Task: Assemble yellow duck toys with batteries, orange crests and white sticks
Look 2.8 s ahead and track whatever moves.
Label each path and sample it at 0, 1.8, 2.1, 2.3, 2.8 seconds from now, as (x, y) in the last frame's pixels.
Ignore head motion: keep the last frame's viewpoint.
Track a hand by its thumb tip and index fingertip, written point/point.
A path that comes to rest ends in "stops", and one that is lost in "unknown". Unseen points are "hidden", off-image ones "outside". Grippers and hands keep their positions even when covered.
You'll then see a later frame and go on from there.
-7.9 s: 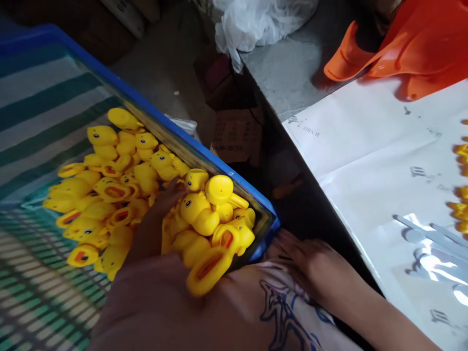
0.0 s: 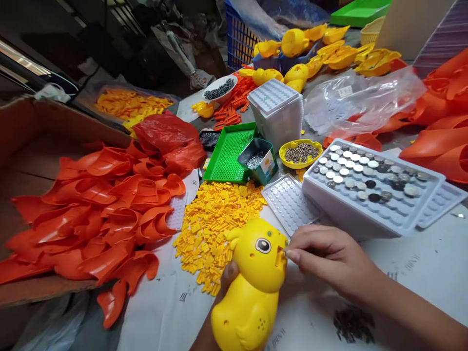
right hand: (287, 249)/(288, 265) (282, 259)/(282, 270) (281, 297)/(269, 296) (272, 308)/(247, 278) (236, 348)/(225, 334)

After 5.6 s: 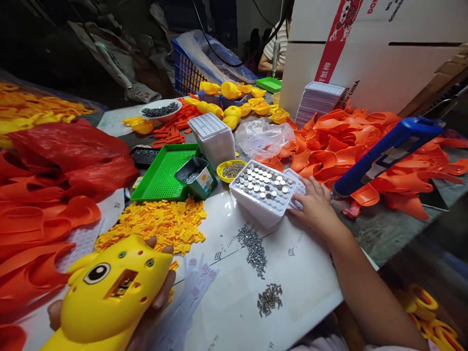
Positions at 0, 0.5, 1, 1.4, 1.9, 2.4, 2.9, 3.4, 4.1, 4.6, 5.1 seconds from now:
white tray partly filled with button batteries: (263, 185) (263, 185) (263, 185) (255, 183) (257, 180) (258, 183) (258, 182) (257, 184) (201, 213) (203, 220) (204, 221)
empty white battery tray: (295, 187) (301, 191) (302, 203) stops
right hand: (288, 209)/(292, 202) (306, 194)/(298, 190) (304, 179)/(304, 169) (238, 213)/(238, 155) (248, 201)/(240, 155) (247, 203)/(241, 157) (249, 202)/(241, 158) (246, 201)/(240, 154) (202, 221)/(178, 167) (201, 231)/(187, 187) (203, 224)/(196, 188)

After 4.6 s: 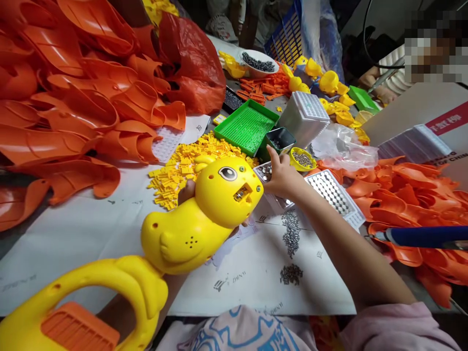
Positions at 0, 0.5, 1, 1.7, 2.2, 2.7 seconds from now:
white tray partly filled with button batteries: (274, 182) (272, 183) (273, 188) (274, 194) (274, 193) (292, 198)
left hand: (180, 179)/(241, 182) (189, 177)/(245, 180) (185, 178)/(244, 180) (184, 176)/(249, 184) (189, 176)/(251, 186) (198, 182)/(247, 179)
right hand: (259, 189)/(267, 146) (259, 183)/(271, 151) (261, 186)/(276, 157) (265, 192)/(279, 170) (256, 186)/(278, 160) (275, 245)/(277, 261)

